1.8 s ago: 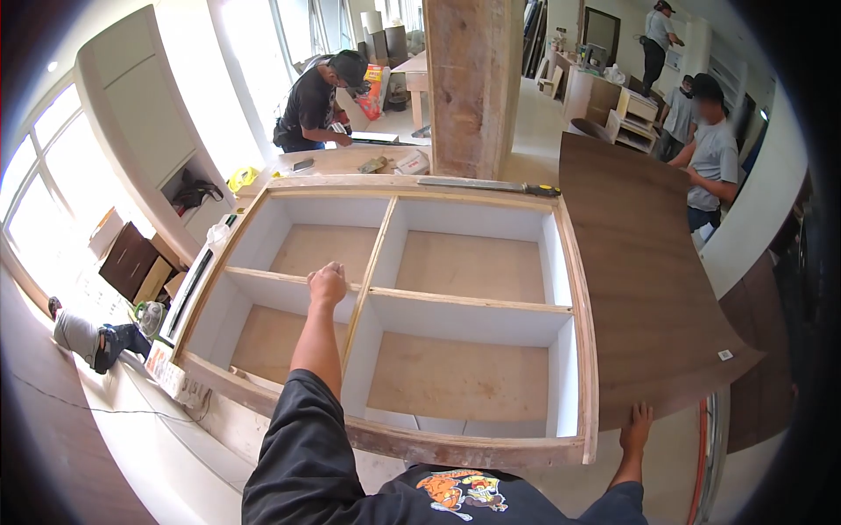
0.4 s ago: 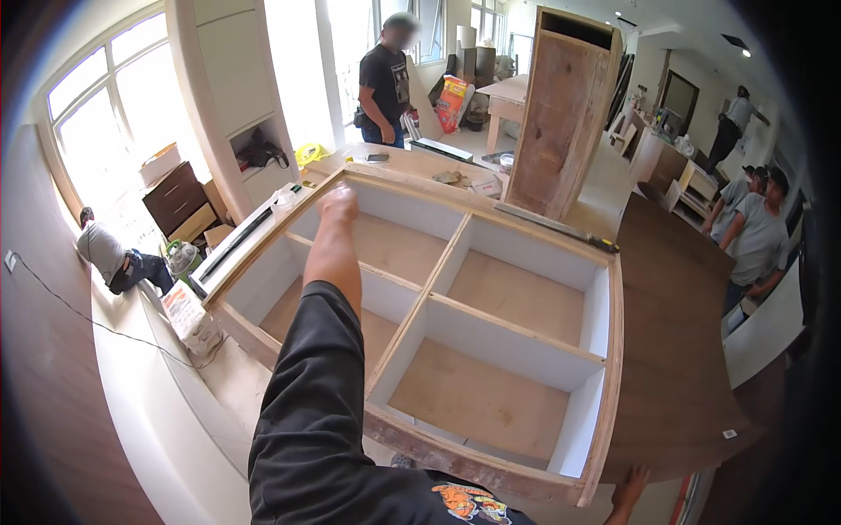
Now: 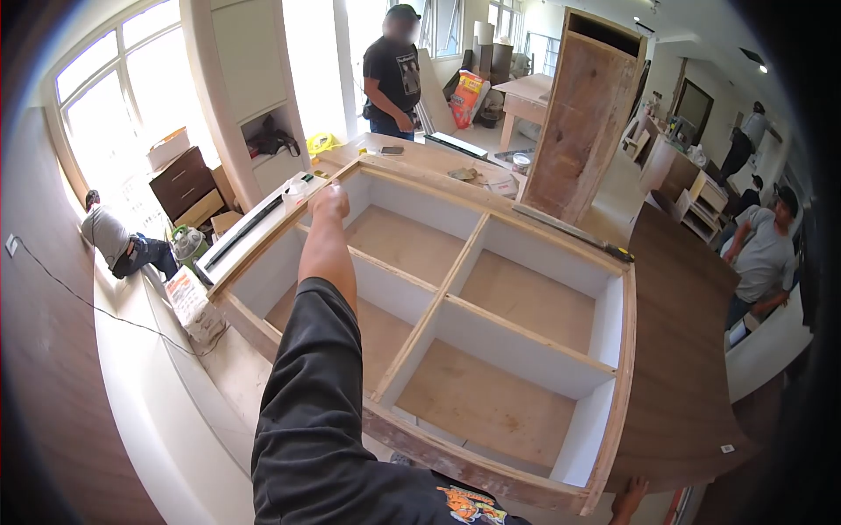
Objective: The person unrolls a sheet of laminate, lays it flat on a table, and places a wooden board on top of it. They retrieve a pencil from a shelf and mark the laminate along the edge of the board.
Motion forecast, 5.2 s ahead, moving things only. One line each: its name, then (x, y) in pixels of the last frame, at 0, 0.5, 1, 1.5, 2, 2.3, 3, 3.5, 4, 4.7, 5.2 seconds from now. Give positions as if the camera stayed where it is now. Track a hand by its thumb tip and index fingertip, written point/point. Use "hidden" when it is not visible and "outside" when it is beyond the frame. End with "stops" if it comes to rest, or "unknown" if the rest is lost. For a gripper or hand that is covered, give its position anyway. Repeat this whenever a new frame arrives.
dark brown laminate sheet: (681, 349) (678, 347) (680, 342) (680, 343) (682, 337) (682, 338) (679, 339) (679, 339) (678, 337) (681, 329) (679, 330)
left hand: (337, 190)/(332, 184) (337, 193)/(334, 185) (330, 193)/(331, 182) (333, 191)/(332, 181) (328, 192)/(329, 183) (330, 190)/(330, 183) (337, 179)/(338, 173) (331, 193)/(333, 184) (333, 189)/(334, 180) (321, 198)/(323, 195) (331, 192)/(329, 190)

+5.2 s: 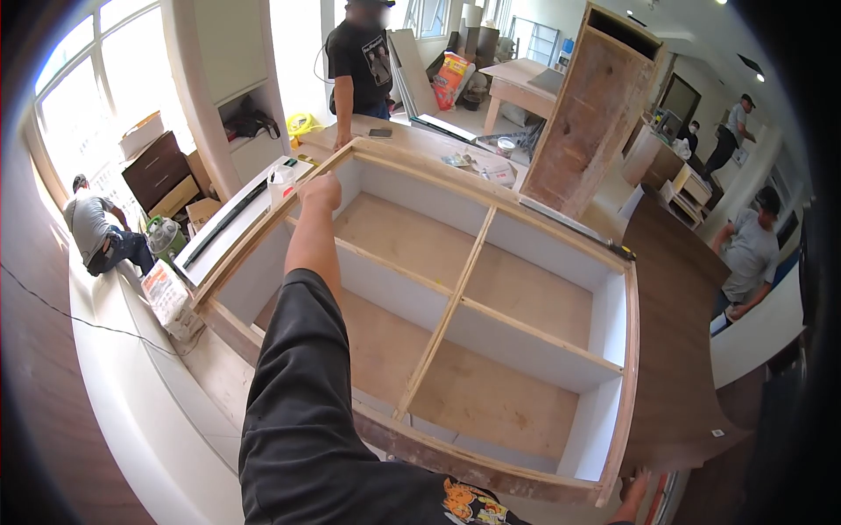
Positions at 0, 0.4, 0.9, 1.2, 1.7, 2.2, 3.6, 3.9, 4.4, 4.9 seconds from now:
dark brown laminate sheet: (677, 328) (676, 326) (677, 327) (677, 327) (675, 330) (677, 345) (676, 327) (673, 326) (666, 320) (670, 328)
long light wooden board: hidden hidden hidden hidden hidden hidden (424, 151) (424, 151) (428, 155) (417, 170)
left hand: (327, 182)/(325, 180) (328, 185)/(327, 176) (354, 165)/(349, 148) (349, 150)/(343, 143) (336, 178)/(336, 180) (339, 165)/(339, 162) (456, 179)/(439, 203) (472, 172)/(460, 189) (485, 175)/(480, 181) (454, 185)/(451, 198)

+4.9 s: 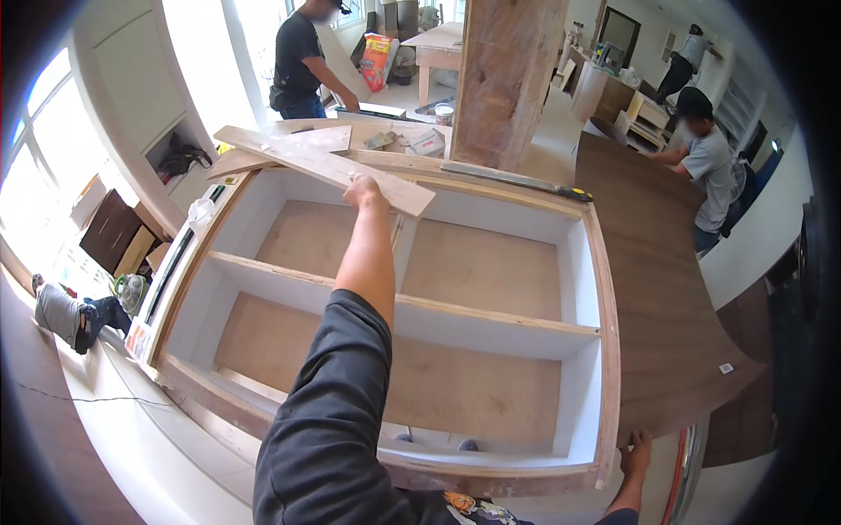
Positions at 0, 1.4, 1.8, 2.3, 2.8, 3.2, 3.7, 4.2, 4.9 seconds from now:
dark brown laminate sheet: (649, 269) (643, 295) (637, 288) (637, 303) (627, 320) (623, 328) stops
long light wooden board: (322, 165) (534, 303) (680, 361) (664, 351) (643, 351) (635, 355) stops
small white scrap of tape: (264, 146) (264, 146) (264, 146) (264, 146) (264, 146) (264, 146) (264, 146) (657, 317) (651, 320)
left hand: (358, 171)/(362, 186) outside (704, 482)/(679, 478) (684, 436)/(671, 439) (660, 420)/(649, 418) (653, 420)/(643, 419) (650, 431)/(641, 423) (645, 455)/(638, 443) (644, 454)/(636, 443)
right hand: (621, 450)/(636, 435) (693, 415)/(703, 407) (690, 415)/(690, 410) (682, 441)/(682, 432) (663, 461)/(655, 459) (668, 465)/(658, 473) (702, 391)/(698, 390) (657, 321)/(659, 313) (653, 320)/(654, 315)

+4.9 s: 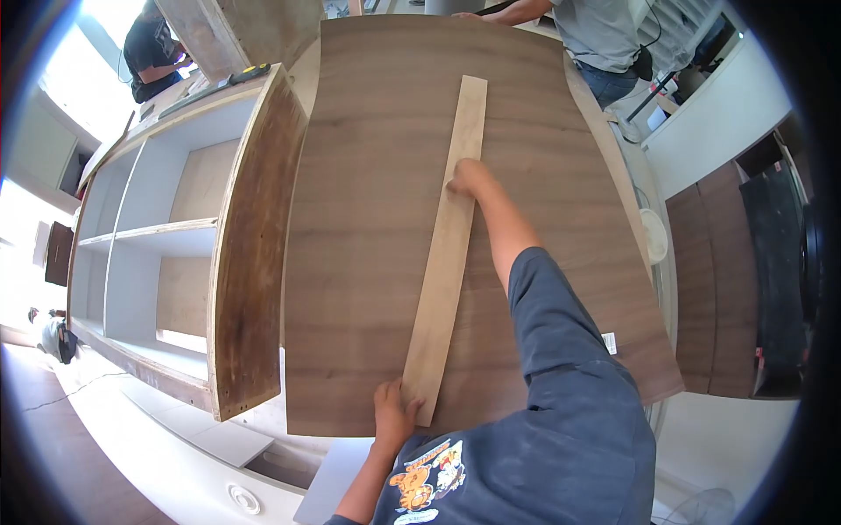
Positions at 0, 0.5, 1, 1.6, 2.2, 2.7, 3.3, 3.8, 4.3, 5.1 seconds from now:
long light wooden board: (451, 239) (451, 239) (451, 239) (451, 239) (446, 242) (470, 237) (462, 243) (451, 247) (456, 257) (478, 263)
small white scrap of tape: (449, 186) (445, 183) (379, 430) hidden hidden hidden hidden hidden hidden hidden
left hand: (420, 402)/(401, 380) (418, 401)/(398, 381) (357, 418)/(362, 416) (409, 454)/(388, 449) (441, 436)/(408, 424) (449, 439)/(437, 425) (445, 433)/(430, 418) (432, 424)/(424, 416) (434, 437)/(414, 424) (470, 434)/(440, 431)
right hand: (450, 187)/(460, 179) (442, 188)/(452, 179) (386, 414)/(377, 398) (442, 370)/(441, 334) (443, 376)/(444, 362) (461, 366)/(451, 368) (466, 364)/(454, 367) (519, 372)/(527, 346) (621, 365)/(633, 358) (624, 365)/(629, 358)

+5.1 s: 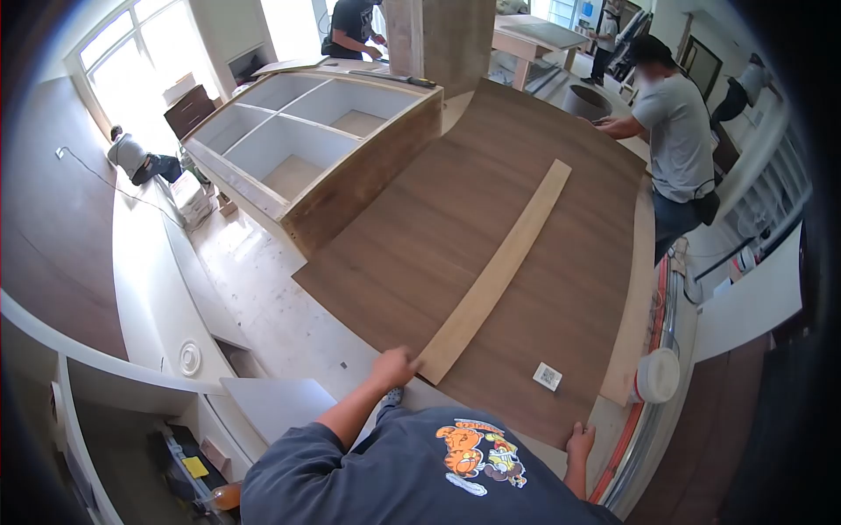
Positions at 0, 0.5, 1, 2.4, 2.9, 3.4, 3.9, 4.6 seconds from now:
dark brown laminate sheet: (497, 243) (478, 239) (472, 242) (475, 250) (486, 247) (481, 252) (496, 253) (496, 253)
black and yellow pencil: hidden hidden hidden hidden hidden outside (409, 450) (552, 370)
left hand: (420, 363)/(400, 351) (370, 334)/(377, 341) (360, 373)/(368, 382) (349, 500)/(350, 497) outside outside (403, 466)/(407, 458) (438, 407)/(438, 404)
right hand: (578, 424)/(586, 425) (584, 420)/(590, 420) (561, 394)/(574, 378) (528, 368)/(534, 352) (530, 357)/(536, 359) (525, 365)/(530, 371) (469, 414)/(461, 406) (546, 357)/(543, 370)

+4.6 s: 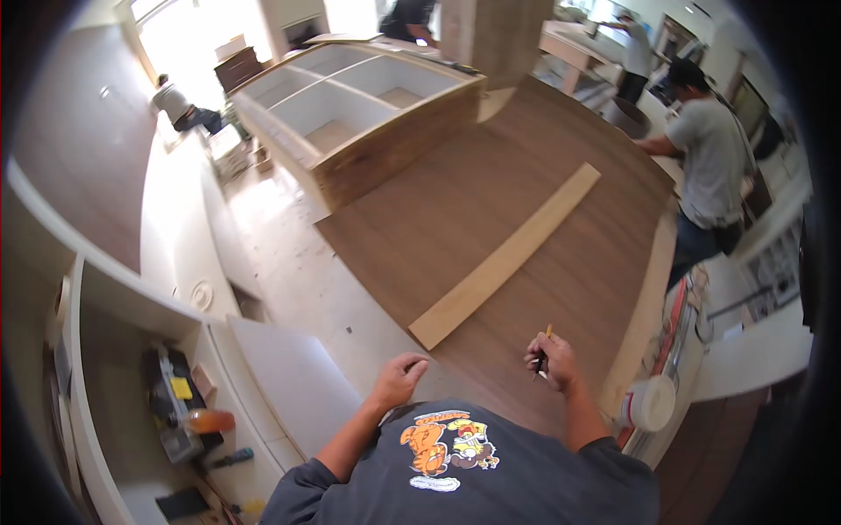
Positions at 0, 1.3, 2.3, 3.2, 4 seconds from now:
dark brown laminate sheet: (519, 243) (538, 231) (522, 228) stops
long light wooden board: (515, 252) (521, 247) (563, 281) (548, 282) (548, 282)
black and yellow pencil: (543, 352) (583, 413) (570, 418) (562, 386) (494, 162)
left hand: (425, 366)/(426, 363) (447, 341)/(434, 315) (514, 390)/(495, 367) (343, 354)/(348, 356) (261, 248)/(259, 257)
right hand: (538, 337)/(534, 351) (574, 411)/(588, 405) (563, 420)/(586, 406) (553, 389)/(563, 375) (486, 153)/(490, 151)

